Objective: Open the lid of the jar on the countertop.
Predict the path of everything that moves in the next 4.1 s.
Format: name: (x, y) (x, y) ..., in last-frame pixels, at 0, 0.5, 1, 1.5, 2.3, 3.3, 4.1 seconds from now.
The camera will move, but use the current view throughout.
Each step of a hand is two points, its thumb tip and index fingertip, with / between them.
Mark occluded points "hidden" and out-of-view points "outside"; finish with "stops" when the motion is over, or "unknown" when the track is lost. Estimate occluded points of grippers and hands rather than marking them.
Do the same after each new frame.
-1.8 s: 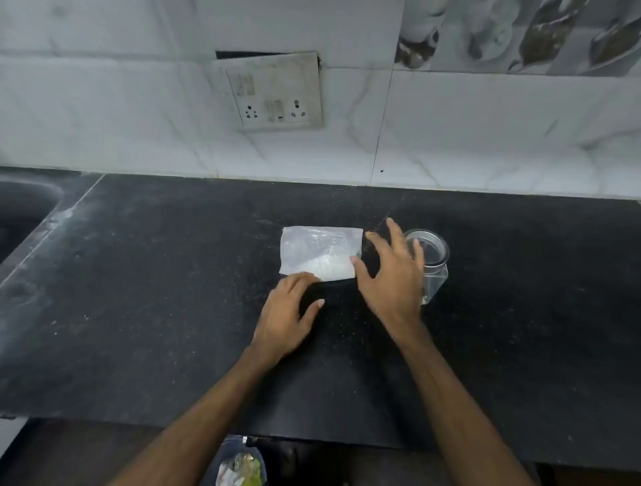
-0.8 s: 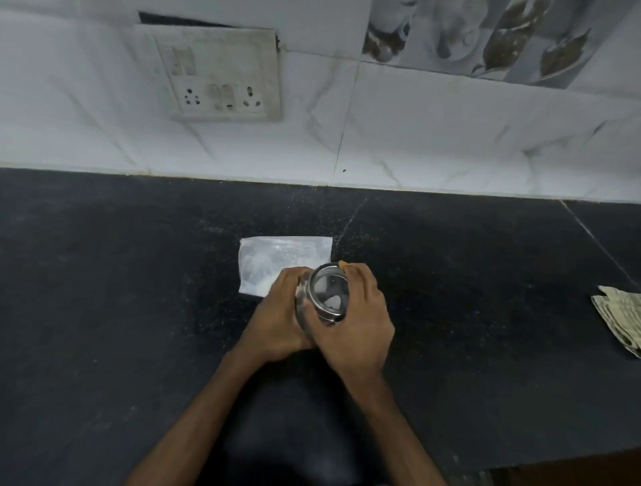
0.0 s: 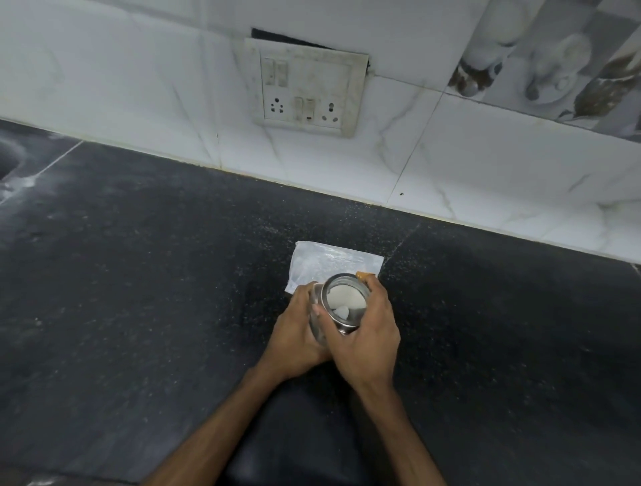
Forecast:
left hand: (347, 336)/(329, 288) (350, 350)/(331, 287) (361, 339)/(331, 261) (357, 340)/(329, 260) (357, 340)/(331, 261) (358, 336)/(331, 263) (356, 341)/(332, 265)
right hand: (316, 306)/(361, 271) (316, 322)/(352, 281) (318, 310)/(326, 264) (313, 310)/(330, 271) (325, 320)/(319, 291) (329, 324)/(319, 281) (317, 308)/(331, 273)

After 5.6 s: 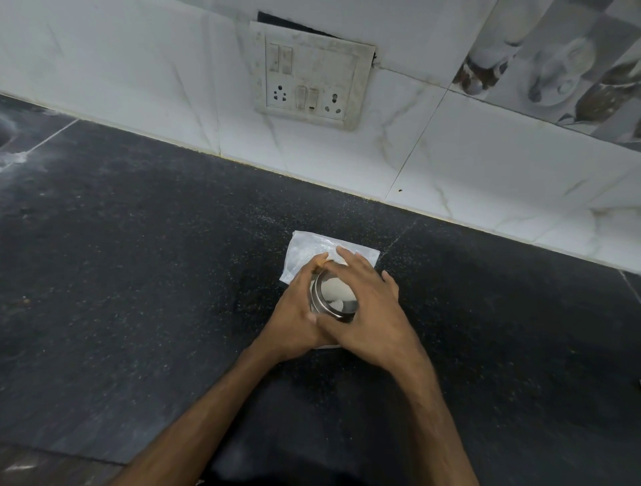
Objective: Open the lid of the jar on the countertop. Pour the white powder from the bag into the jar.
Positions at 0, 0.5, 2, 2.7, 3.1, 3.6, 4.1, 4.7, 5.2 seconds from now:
round metal-rimmed jar lid: (338, 293) (338, 295) (426, 262) (406, 305) (418, 284) stops
zip bag of white powder: (325, 250) (325, 250) (325, 250) (325, 250) (336, 250) (338, 239) (339, 229) (359, 206) (360, 200)
left hand: (350, 328)/(329, 255) (351, 337)/(326, 255) (347, 346)/(333, 257) (350, 345)/(333, 255) (307, 249)/(282, 234) (317, 234)/(307, 218) (315, 238)/(314, 225) (339, 202)/(342, 192) (347, 177)/(351, 166)
right hand: (314, 313)/(319, 258) (323, 301)/(322, 265) (409, 269)/(440, 251) (376, 322)/(392, 328) (359, 259)/(372, 263) (371, 249)/(374, 251) (365, 239)/(368, 243) (412, 208)/(441, 180) (351, 182)/(354, 169)

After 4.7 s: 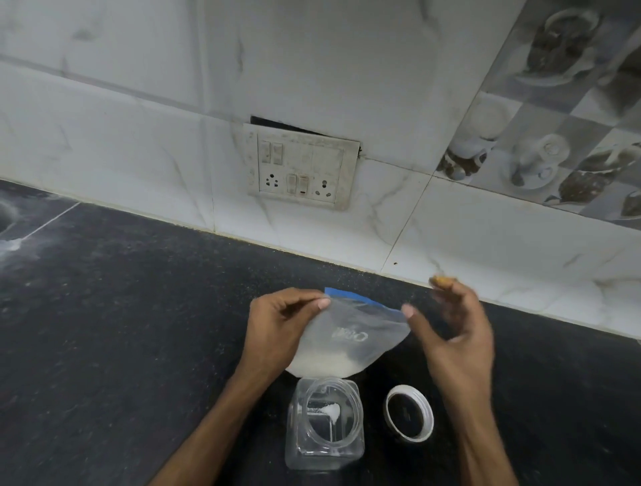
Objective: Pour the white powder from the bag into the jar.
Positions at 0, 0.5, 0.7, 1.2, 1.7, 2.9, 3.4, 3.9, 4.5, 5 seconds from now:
zip bag of white powder: (342, 334) (337, 338) (341, 339) (337, 337) (334, 335) (312, 319) (313, 322) (319, 321) (341, 317) (361, 331)
left hand: (327, 303)/(328, 293) (332, 285)/(336, 274) (333, 282)/(338, 272) (335, 284)/(341, 269) (331, 281)/(337, 269) (277, 261)/(276, 251) (280, 256)/(280, 247) (290, 258)/(290, 246) (307, 275)/(311, 260) (369, 291)/(362, 285)
right hand: (404, 310)/(431, 280) (335, 293)/(337, 283) (335, 289)/(340, 270) (344, 291)/(349, 283) (338, 289)/(340, 273) (390, 312)/(388, 312) (389, 322)/(391, 325) (404, 322)/(379, 316) (373, 277)/(375, 280) (420, 300)/(424, 307)

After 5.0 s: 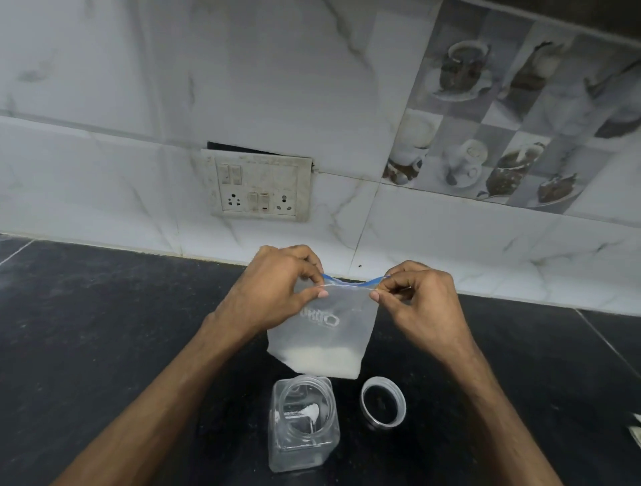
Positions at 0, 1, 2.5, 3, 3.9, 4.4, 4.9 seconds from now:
zip bag of white powder: (324, 327) (350, 312) (404, 326) (398, 333) (402, 335) (399, 337) (397, 341)
left hand: (328, 289)/(322, 286) (366, 276)/(361, 266) (381, 300)/(377, 294) (387, 304)/(384, 296) (383, 312)/(382, 303) (375, 315)/(374, 306) (376, 321)/(376, 309)
right hand: (373, 292)/(376, 298) (379, 346)/(377, 340) (466, 345)/(464, 338) (453, 363)/(457, 360) (449, 369)/(458, 375) (455, 370)/(461, 372) (452, 380)/(457, 363)

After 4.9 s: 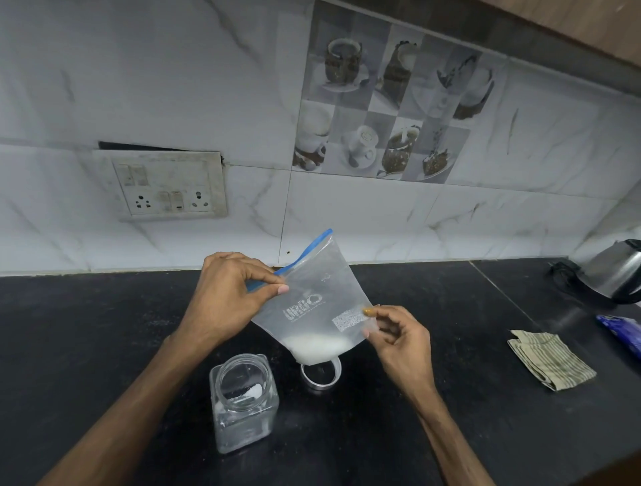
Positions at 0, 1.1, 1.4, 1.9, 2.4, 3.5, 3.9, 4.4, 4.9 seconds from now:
zip bag of white powder: (314, 303) (318, 302) (321, 306) (328, 313) (311, 331) (297, 334) (295, 332) (288, 332) (285, 331)
left hand: (291, 287)/(289, 278) (285, 297)/(286, 288) (290, 300)/(291, 291) (279, 323)/(280, 316) (252, 359)/(257, 343) (242, 378)/(244, 390) (241, 374)/(249, 368) stops
right hand: (366, 327)/(365, 311) (382, 315)/(384, 317) (383, 319)/(375, 308) (391, 314)/(405, 293) (380, 315)/(391, 294) (369, 299)/(372, 298) (357, 321)/(358, 287) (353, 313)/(375, 291) (351, 310)/(380, 282)

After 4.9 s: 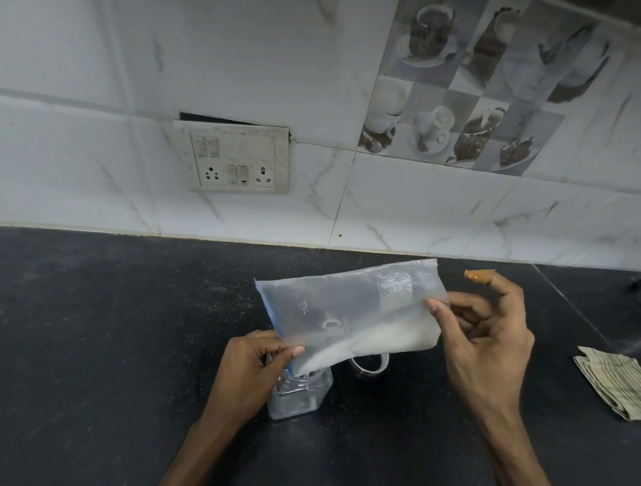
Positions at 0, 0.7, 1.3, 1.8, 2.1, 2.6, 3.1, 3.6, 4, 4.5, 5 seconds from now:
zip bag of white powder: (354, 314) (350, 312) (342, 310) (344, 307) (338, 306) (343, 306) (349, 307) (341, 301) (343, 304) (354, 313) (357, 319)
left hand: (302, 349)/(310, 346) (298, 349)/(307, 343) (301, 352)/(303, 351) (299, 348)/(301, 348) (303, 349)/(306, 339) (300, 347)/(287, 354) (297, 348)/(298, 346) (304, 344)/(302, 349) (301, 344)/(296, 345) (292, 349)/(288, 359) (291, 348)/(294, 349)
right hand: (427, 302)/(469, 276) (429, 304)/(428, 292) (425, 300)/(423, 287) (421, 288)/(420, 276) (418, 290)/(416, 280) (424, 286)/(421, 274) (426, 283)/(426, 271) (419, 278)/(416, 266) (418, 282)/(416, 270) (416, 311)/(435, 278) (418, 303)/(446, 273)

